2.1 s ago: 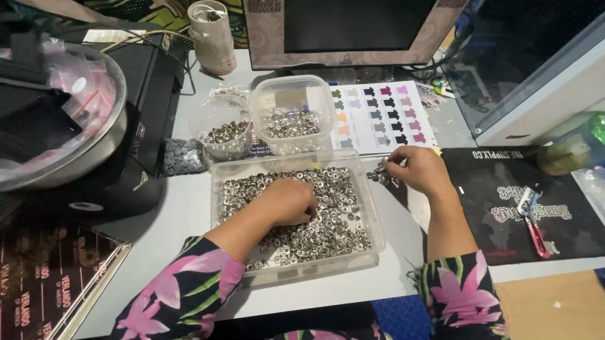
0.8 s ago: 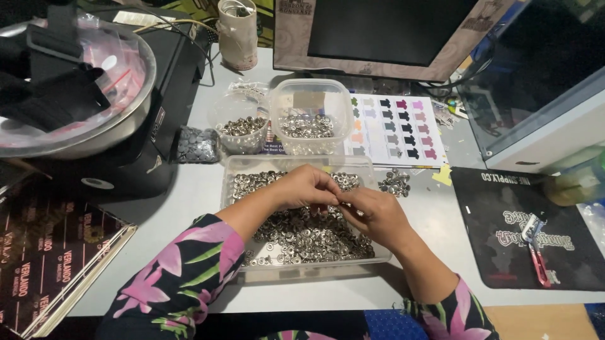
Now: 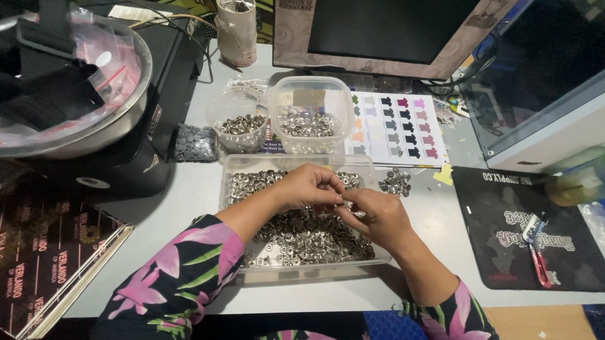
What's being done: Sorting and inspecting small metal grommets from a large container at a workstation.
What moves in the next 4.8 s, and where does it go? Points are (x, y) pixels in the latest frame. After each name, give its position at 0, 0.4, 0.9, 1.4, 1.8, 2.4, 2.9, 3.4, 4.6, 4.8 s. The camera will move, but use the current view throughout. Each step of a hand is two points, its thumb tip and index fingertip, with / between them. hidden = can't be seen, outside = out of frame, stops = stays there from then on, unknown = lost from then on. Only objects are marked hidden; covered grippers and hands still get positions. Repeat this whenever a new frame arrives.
small metal grommet: (343, 201) (349, 191) (400, 171) hidden hidden hidden hidden hidden hidden hidden
small metal grommet: hidden hidden hidden (332, 193) (339, 197) (375, 170) (398, 170) hidden hidden hidden
left hand: (339, 204)/(343, 195) (333, 191)/(339, 188) (322, 216)/(321, 207) (330, 197)/(333, 196) (335, 198)/(350, 179) (292, 209)/(302, 195) (302, 204)/(304, 198) (299, 188)/(307, 194) (309, 202)/(310, 198) (304, 210)/(306, 205)
right hand: (338, 206)/(338, 197) (353, 197)/(346, 190) (406, 175)/(404, 165) (405, 185)/(397, 172) (341, 205)/(337, 199) (379, 178)/(373, 169) (406, 175)/(401, 166) (406, 181)/(398, 172) (396, 173)/(400, 170) (402, 176)/(402, 171)

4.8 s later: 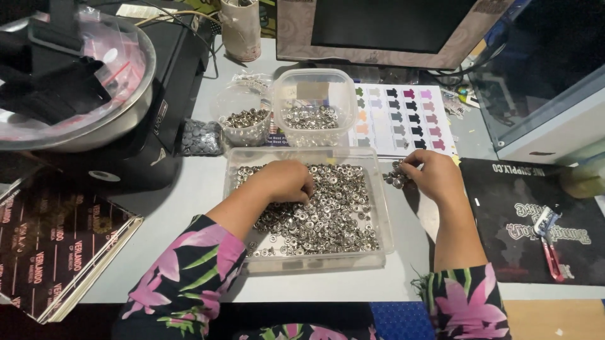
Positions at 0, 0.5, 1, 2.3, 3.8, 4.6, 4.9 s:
small metal grommet: hidden (318, 184) (344, 197) (400, 171) hidden hidden hidden
left hand: (307, 204)/(309, 199) (316, 188)/(319, 186) (343, 196)/(346, 196) (321, 202)/(324, 197) (337, 201)/(357, 169) (317, 221)/(315, 219) (324, 215)/(320, 217)
right hand: (406, 169)/(406, 164) (403, 170)/(401, 163) (340, 201)/(340, 195) (407, 179)/(402, 170) (352, 198)/(350, 195) (415, 173)/(414, 166) (420, 166)/(416, 161)

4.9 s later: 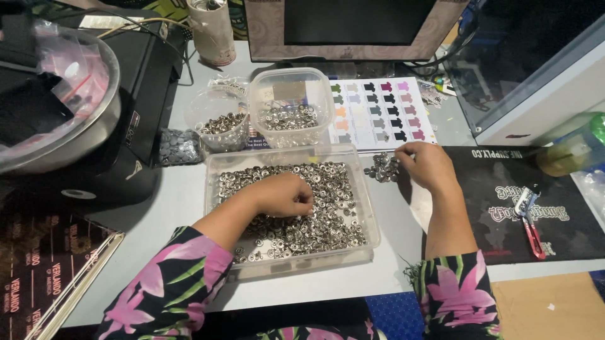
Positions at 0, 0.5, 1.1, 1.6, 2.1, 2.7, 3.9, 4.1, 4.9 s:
small metal grommet: hidden (324, 195) (375, 154) (381, 161) hidden hidden hidden hidden hidden
small metal grommet: hidden hidden hidden hidden hidden (325, 199) (324, 193) (328, 193) (369, 162)
left hand: (310, 213)/(306, 215) (323, 197)/(319, 202) (300, 227)/(300, 220) (299, 225)/(297, 225) (301, 218)/(300, 224) (324, 199)/(327, 197) (326, 190)/(331, 193) (325, 193)/(332, 195) (294, 216)/(297, 211)
right hand: (402, 156)/(398, 152) (321, 206)/(319, 197) (378, 156)/(375, 149) (389, 169)/(383, 159) (388, 172)/(382, 166) (326, 202)/(330, 200) (320, 200)/(321, 201) (325, 195)/(326, 194) (372, 166)/(368, 158)

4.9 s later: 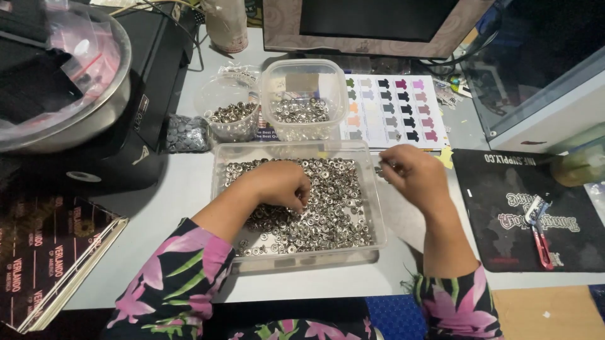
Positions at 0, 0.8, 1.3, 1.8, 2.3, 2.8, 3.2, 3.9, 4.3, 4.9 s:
small metal grommet: hidden hidden (337, 190) (374, 158) (371, 161) (396, 164) hidden hidden hidden hidden
left hand: (302, 211)/(305, 206) (309, 197)/(308, 202) (334, 191)/(336, 196) (288, 201)/(293, 199) (295, 203)/(297, 201) (308, 183)/(317, 182) (320, 180)/(333, 167) (298, 200)/(299, 200) (296, 202)/(297, 201) (296, 195)/(299, 197)
right hand: (384, 165)/(381, 156) (390, 160)/(388, 150) (337, 197)/(335, 193) (373, 159)/(373, 154) (372, 165)/(369, 157) (406, 175)/(395, 161) (368, 172)/(364, 167) (393, 159)/(391, 153) (397, 170)/(390, 159) (395, 167)/(389, 157)

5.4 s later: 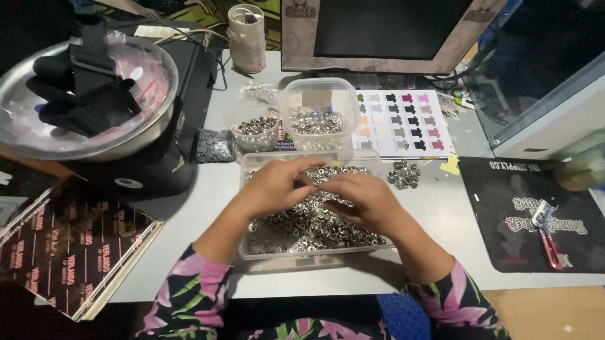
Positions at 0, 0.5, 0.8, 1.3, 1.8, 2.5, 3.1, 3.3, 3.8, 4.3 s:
small metal grommet: (317, 188) (376, 160) (412, 152) (406, 163) hidden hidden hidden hidden hidden hidden
small metal grommet: hidden hidden hidden hidden hidden hidden (335, 188) (375, 160) (399, 154) hidden
left hand: (308, 191)/(327, 165) (313, 188)/(318, 186) (305, 195)/(308, 198) (300, 202)/(304, 199) (296, 203)/(302, 199) (296, 197)/(297, 198) (313, 203)/(329, 192) (292, 219)/(296, 217) (293, 230)/(301, 226) (292, 222)/(296, 221)
right hand: (325, 202)/(319, 192) (379, 162)/(372, 157) (417, 158)/(412, 149) (412, 170)/(406, 162) (406, 178)/(400, 170) (343, 198)/(333, 196) (341, 194)/(334, 189) (376, 165)/(376, 158) (402, 159)/(402, 153) (408, 168)/(408, 162)

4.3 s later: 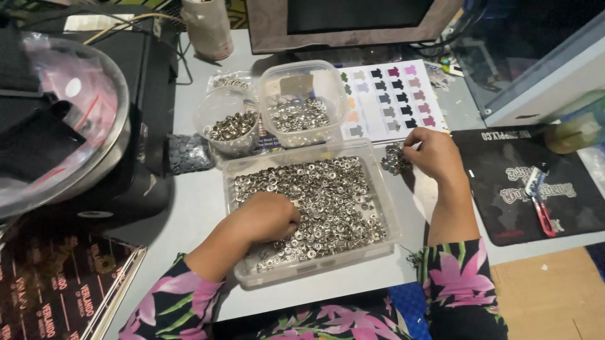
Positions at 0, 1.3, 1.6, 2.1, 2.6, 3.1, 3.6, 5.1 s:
left hand: (292, 229)/(295, 227) (270, 186)/(283, 174) (276, 202)/(290, 199) (270, 204)/(272, 205) (275, 203)/(276, 204) (283, 201)/(281, 202) (315, 213)/(340, 185) (271, 186)/(271, 191)
right hand: (407, 154)/(406, 148) (390, 154)/(387, 146) (411, 160)/(405, 152) (410, 156)/(404, 156) (415, 158)/(406, 151) (371, 172)/(362, 165) (331, 216)/(327, 210) (403, 159)/(397, 153)

